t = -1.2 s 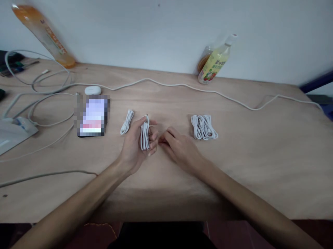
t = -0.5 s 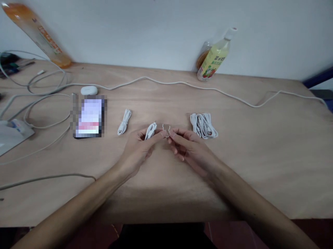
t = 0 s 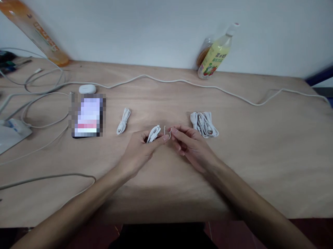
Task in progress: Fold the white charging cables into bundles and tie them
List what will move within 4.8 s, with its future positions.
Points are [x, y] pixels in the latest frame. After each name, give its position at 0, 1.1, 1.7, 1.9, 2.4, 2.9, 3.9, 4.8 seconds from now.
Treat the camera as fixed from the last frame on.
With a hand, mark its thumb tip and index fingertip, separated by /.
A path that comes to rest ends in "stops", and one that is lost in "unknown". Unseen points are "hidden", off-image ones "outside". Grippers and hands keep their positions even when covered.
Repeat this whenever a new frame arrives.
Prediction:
left hand: [176, 137]/[164, 145] [177, 138]/[161, 149] [177, 139]/[168, 147] [177, 138]/[169, 147] [176, 139]/[161, 149] [177, 140]/[161, 148] [179, 141]/[172, 145] [178, 139]/[170, 145]
right hand: [169, 129]/[167, 133] [168, 133]/[170, 139] [172, 133]/[173, 139] [171, 133]/[172, 138] [171, 133]/[171, 140] [171, 133]/[173, 139] [176, 131]/[178, 137] [175, 131]/[177, 137]

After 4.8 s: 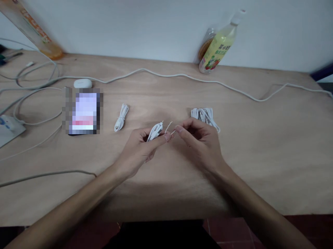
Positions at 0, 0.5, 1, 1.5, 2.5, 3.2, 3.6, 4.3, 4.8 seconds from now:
white charging cable: [155, 132] [154, 131] [154, 131] [154, 131] [156, 133] [163, 134] [163, 134] stops
left hand: [178, 137]/[169, 143] [177, 136]/[166, 143] [176, 136]/[166, 144] [176, 134]/[168, 144] [156, 122]/[165, 128] [173, 133]/[173, 128] [171, 133]/[173, 126] [165, 127]/[168, 118] [160, 122]/[161, 112]
right hand: [175, 128]/[176, 134] [174, 128]/[176, 135] [173, 129]/[174, 132] [175, 126]/[177, 131] [177, 123]/[175, 121] [166, 136]/[167, 137] [165, 136]/[168, 136] [171, 137]/[174, 135] [171, 138]/[173, 135]

